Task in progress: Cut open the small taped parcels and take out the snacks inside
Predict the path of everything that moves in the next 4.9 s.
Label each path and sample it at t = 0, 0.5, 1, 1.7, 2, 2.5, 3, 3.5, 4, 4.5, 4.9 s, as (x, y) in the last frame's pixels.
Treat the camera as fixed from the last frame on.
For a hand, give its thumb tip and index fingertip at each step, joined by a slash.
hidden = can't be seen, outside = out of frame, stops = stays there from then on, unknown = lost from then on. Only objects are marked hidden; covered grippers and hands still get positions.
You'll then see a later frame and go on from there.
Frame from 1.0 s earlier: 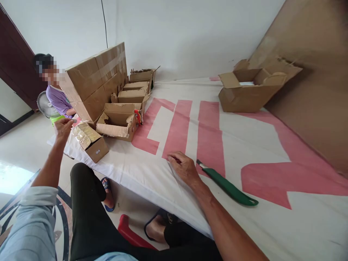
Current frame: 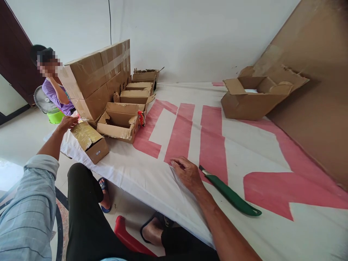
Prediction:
small taped cardboard box: (90, 142) (96, 146) (127, 161) (135, 165) (137, 165) (137, 168) (135, 170) (138, 171) (138, 170) (135, 172) (133, 174)
right hand: (171, 161)/(168, 162) (171, 161)/(168, 161) (170, 160)/(168, 161) (169, 159)/(168, 161) (170, 158)/(168, 160) (176, 166)/(163, 152) (176, 170)/(162, 152) (172, 180)/(165, 156) (160, 184)/(166, 158) (151, 177)/(161, 158) (149, 176)/(157, 159)

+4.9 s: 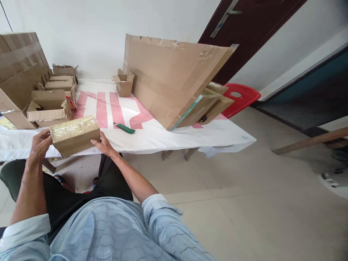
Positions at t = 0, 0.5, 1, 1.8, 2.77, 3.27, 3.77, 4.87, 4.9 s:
small taped cardboard box: (76, 136) (78, 138) (79, 140) (79, 142) (81, 143) (79, 145) (80, 146) (80, 141) (80, 140)
green utility knife: (125, 128) (125, 128) (125, 128) (122, 131) (81, 122) (65, 135) (63, 137) (117, 126) (117, 128)
left hand: (63, 134)/(58, 133) (60, 137)/(58, 139) (61, 146)/(60, 142) (56, 147)/(62, 139) (61, 151)/(63, 142) (60, 155)/(63, 142) (61, 155)/(64, 142) (60, 146)/(63, 134) (60, 146)/(62, 133)
right hand: (89, 140)/(91, 130) (93, 142)/(94, 133) (110, 139)/(106, 132) (127, 134)/(126, 134) (87, 125)/(88, 126) (73, 135)/(75, 137) (71, 135)/(77, 137) (119, 127)/(119, 128) (120, 130)/(119, 130)

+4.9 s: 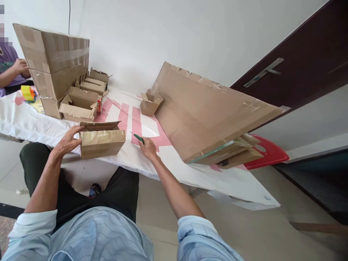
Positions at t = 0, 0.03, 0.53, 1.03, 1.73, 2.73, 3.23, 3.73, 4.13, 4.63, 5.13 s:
small taped cardboard box: (102, 141) (102, 140) (101, 138) (100, 137) (101, 137) (106, 134) (105, 134) (104, 134) (103, 139) stops
green utility knife: (140, 138) (139, 140) (145, 145) stops
red snack packet: hidden hidden (102, 138) (102, 138) (102, 138) (102, 138) (102, 138) (102, 138) (102, 138) (96, 141) (95, 139)
left hand: (83, 139)/(89, 128) (83, 139)/(88, 128) (88, 148)/(85, 122) (87, 146)/(87, 123) (92, 136)/(86, 126) (86, 124)/(81, 111) unknown
right hand: (140, 140)/(139, 140) (139, 142)/(139, 143) (114, 139)/(114, 132) (107, 147)/(113, 132) (116, 137)/(114, 127) (124, 122)/(124, 128) unknown

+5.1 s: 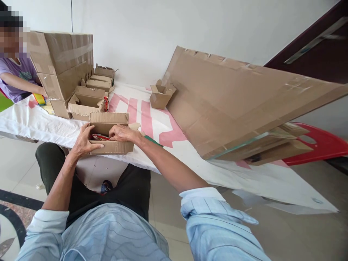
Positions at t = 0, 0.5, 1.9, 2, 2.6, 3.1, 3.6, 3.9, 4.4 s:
red snack packet: (102, 137) (111, 125) (111, 117) (108, 116) (111, 109) (113, 110) (112, 107) (108, 109) (106, 110)
left hand: (104, 147)/(95, 127) (104, 144)/(94, 122) (96, 110)/(98, 111) (94, 109)/(95, 111) (94, 108)/(94, 115) (98, 116)/(96, 111) (103, 117)/(98, 114) (103, 108)/(100, 108) (102, 104)/(95, 106)
right hand: (111, 140)/(111, 142) (118, 123)/(118, 126) (115, 111)/(117, 115) (115, 111)/(117, 116) (114, 117)/(116, 114) (119, 108)/(118, 108) (117, 107)/(114, 111) (110, 115)/(109, 113) (111, 116)/(111, 116)

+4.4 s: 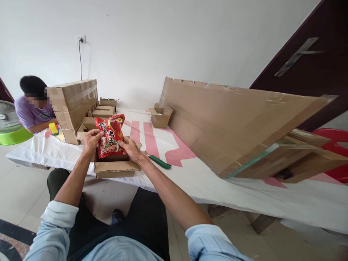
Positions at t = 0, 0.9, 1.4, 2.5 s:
red snack packet: (110, 136) (112, 141) (114, 136) (108, 107)
left hand: (107, 131)/(102, 133) (108, 141)/(104, 142) (108, 138)/(106, 138) (108, 123)/(100, 116)
right hand: (116, 141)/(116, 140) (115, 143)/(117, 142) (117, 140)/(118, 138) (125, 130)/(124, 125)

